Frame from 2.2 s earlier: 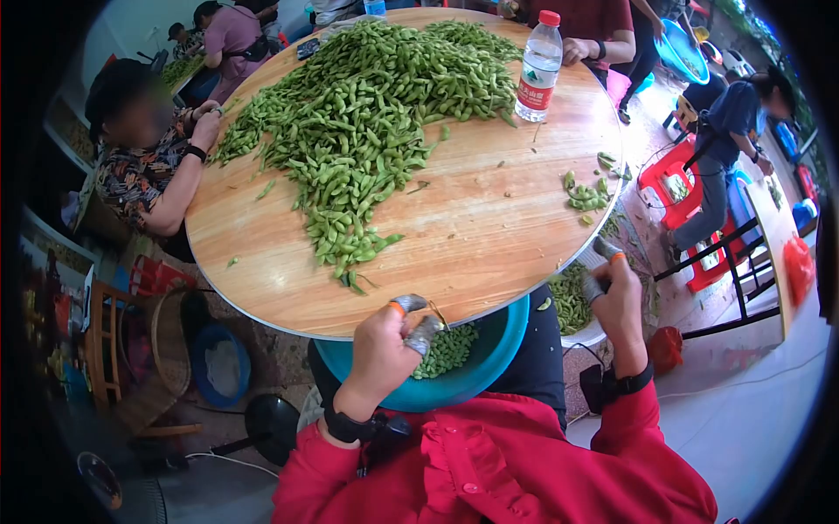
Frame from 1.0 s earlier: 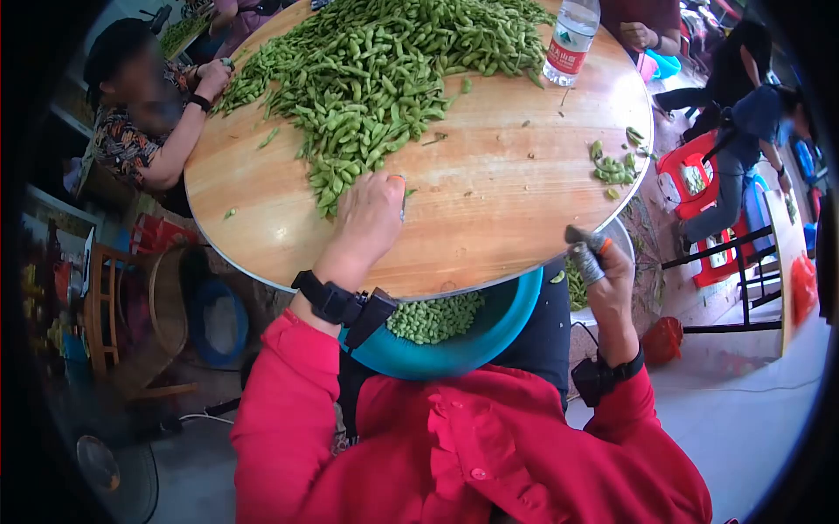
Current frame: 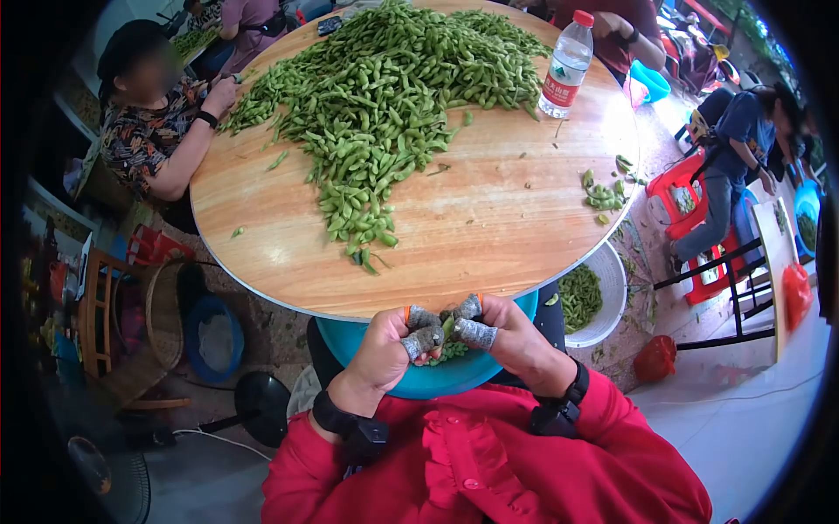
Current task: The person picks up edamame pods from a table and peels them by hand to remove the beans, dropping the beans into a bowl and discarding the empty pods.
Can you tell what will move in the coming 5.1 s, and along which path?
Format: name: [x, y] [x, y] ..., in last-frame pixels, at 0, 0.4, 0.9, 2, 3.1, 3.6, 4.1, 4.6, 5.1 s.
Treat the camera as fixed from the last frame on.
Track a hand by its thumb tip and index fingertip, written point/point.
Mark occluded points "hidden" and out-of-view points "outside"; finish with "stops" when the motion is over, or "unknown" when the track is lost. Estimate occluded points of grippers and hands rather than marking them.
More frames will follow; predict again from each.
green edamame pod: hidden hidden hidden hidden hidden hidden [411, 252] [453, 306] [454, 311]
left hand: [439, 330]/[435, 333] [436, 341]/[434, 317] [423, 312]/[443, 324] [434, 323]/[441, 328] [438, 325]/[447, 326] [416, 276]/[407, 264] [412, 259]/[410, 247] [446, 321]/[444, 295] [456, 327]/[449, 297]
right hand: [457, 324]/[449, 325] [465, 321]/[456, 321] [463, 338]/[455, 332] [453, 329]/[446, 324] [452, 327]/[445, 320] [620, 280]/[625, 274] [502, 301]/[494, 287] [462, 314]/[455, 316] [465, 316]/[459, 323]

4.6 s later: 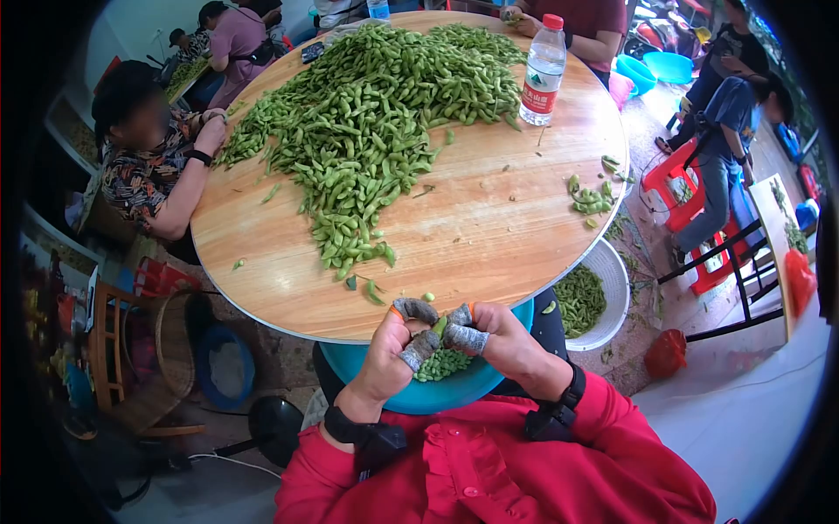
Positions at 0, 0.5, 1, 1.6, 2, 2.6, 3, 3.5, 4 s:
green edamame pod: [372, 292] [372, 292] [372, 292] [372, 292] [372, 292] [372, 292] [390, 299] [413, 309] [442, 324]
left hand: [435, 340]/[431, 315] [443, 345]/[435, 316] [433, 352]/[431, 330] [432, 357]/[433, 334] [435, 347]/[434, 340] [430, 307]/[426, 296] [383, 316]/[387, 296] [404, 318]/[405, 306] [435, 338]/[430, 329]
right hand: [449, 332]/[443, 334] [451, 334]/[447, 341] [448, 337]/[443, 342] [450, 342]/[445, 345] [452, 351]/[449, 344] [594, 288]/[595, 280] [601, 290]/[603, 279] [461, 332]/[449, 317] [455, 339]/[449, 342]

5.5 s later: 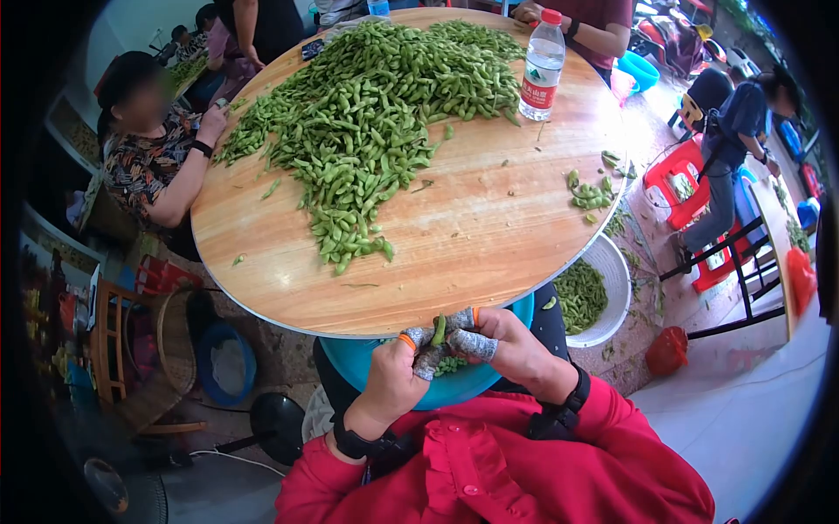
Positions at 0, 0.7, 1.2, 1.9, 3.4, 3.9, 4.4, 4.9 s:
left hand: [437, 348]/[431, 334] [430, 347]/[437, 351] [426, 337]/[429, 331] [431, 353]/[428, 333] [436, 342]/[436, 326] [436, 346]/[433, 338] [444, 358]/[424, 336] [432, 354]/[426, 338]

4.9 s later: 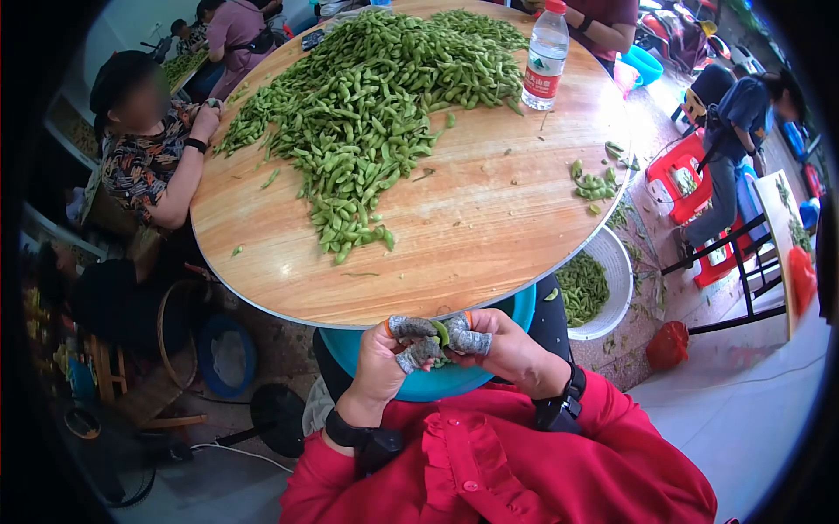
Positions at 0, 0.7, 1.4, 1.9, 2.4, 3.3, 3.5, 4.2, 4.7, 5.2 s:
left hand: [433, 345]/[427, 329] [434, 335]/[437, 325] [435, 334]/[435, 330] [433, 335]/[432, 330] [444, 341]/[434, 328] [447, 346]/[444, 328] [459, 349]/[455, 329] [448, 345]/[436, 328] [444, 352]/[442, 340] [377, 238]/[380, 234]
right hand: [453, 333]/[443, 341] [513, 327]/[507, 308] [462, 355]/[454, 335] [459, 354]/[450, 337] [454, 345]/[439, 326] [495, 330]/[483, 328] [476, 341]/[462, 337] [457, 340]/[452, 337] [551, 311]/[551, 306] [569, 297]/[567, 285]

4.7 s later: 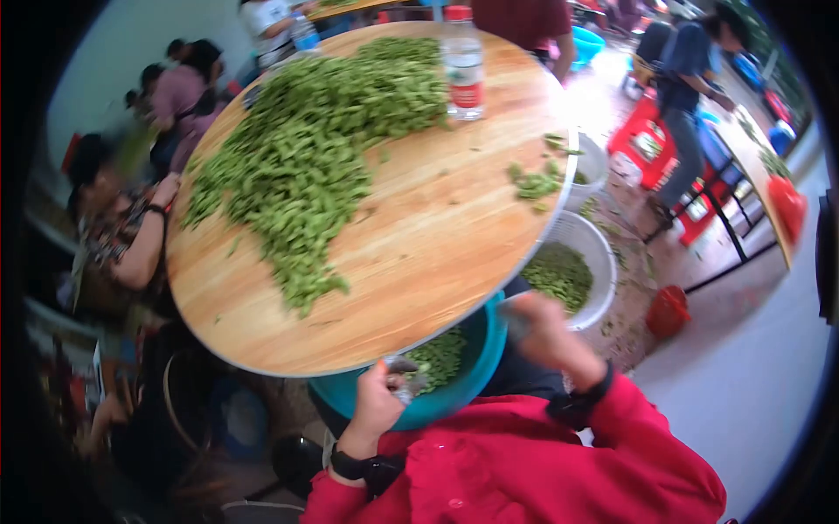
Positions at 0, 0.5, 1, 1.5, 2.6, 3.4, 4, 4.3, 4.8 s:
green edamame pod: hidden hidden hidden [386, 343] [399, 353] [384, 364] [399, 373] [395, 359] hidden
left hand: [416, 380]/[412, 369] [331, 286]/[333, 282] [373, 339]/[367, 328] [390, 357]/[395, 345] [393, 375]/[387, 360] [381, 370]/[390, 369] [398, 382]/[404, 387] [384, 360]/[387, 363] [386, 361]/[388, 350]
right hand: [510, 321]/[509, 316] [528, 303]/[525, 291] [393, 316]/[390, 317] [395, 348]/[387, 339] [404, 354]/[401, 358] [400, 361]/[392, 359] [407, 370]/[406, 372] [403, 358]/[402, 360] [410, 374]/[398, 359]

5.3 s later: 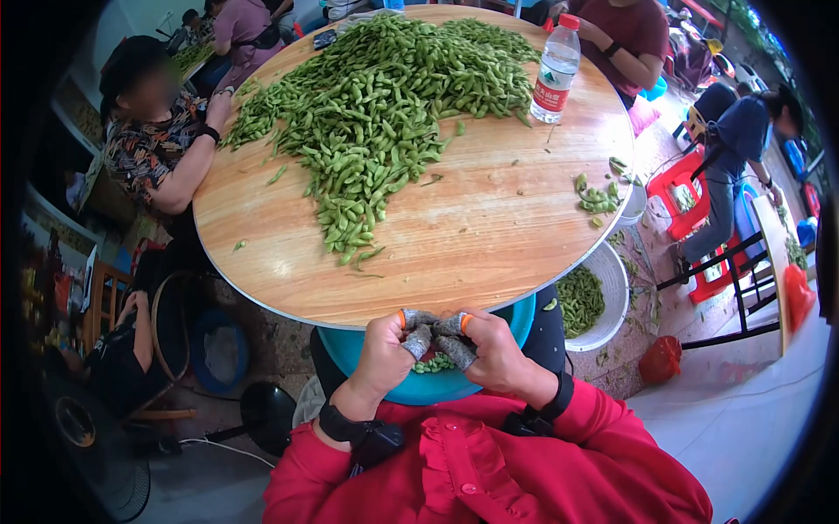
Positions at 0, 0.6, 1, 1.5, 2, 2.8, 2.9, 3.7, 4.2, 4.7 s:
green edamame pod: hidden [422, 320] [449, 335] [458, 348] [453, 339] [456, 337] hidden hidden hidden hidden
green edamame pod: hidden hidden hidden hidden hidden hidden hidden [402, 266] [441, 312] [439, 325]
left hand: [430, 332]/[439, 322] [417, 321]/[427, 308] [457, 351]/[452, 323] [454, 355]/[458, 335] [444, 337]/[443, 322] [453, 351]/[451, 331] [447, 358]/[450, 341] [408, 281]/[406, 267] [440, 330]/[437, 296] [451, 346]/[450, 310]
right hand: [445, 347]/[443, 334] [584, 306]/[582, 293] [473, 333]/[459, 327] [468, 340]/[453, 337] [462, 331]/[454, 330] [468, 350]/[472, 346] [479, 342]/[481, 340] [470, 303]/[462, 288] [454, 327]/[448, 331] [446, 337]/[444, 340]

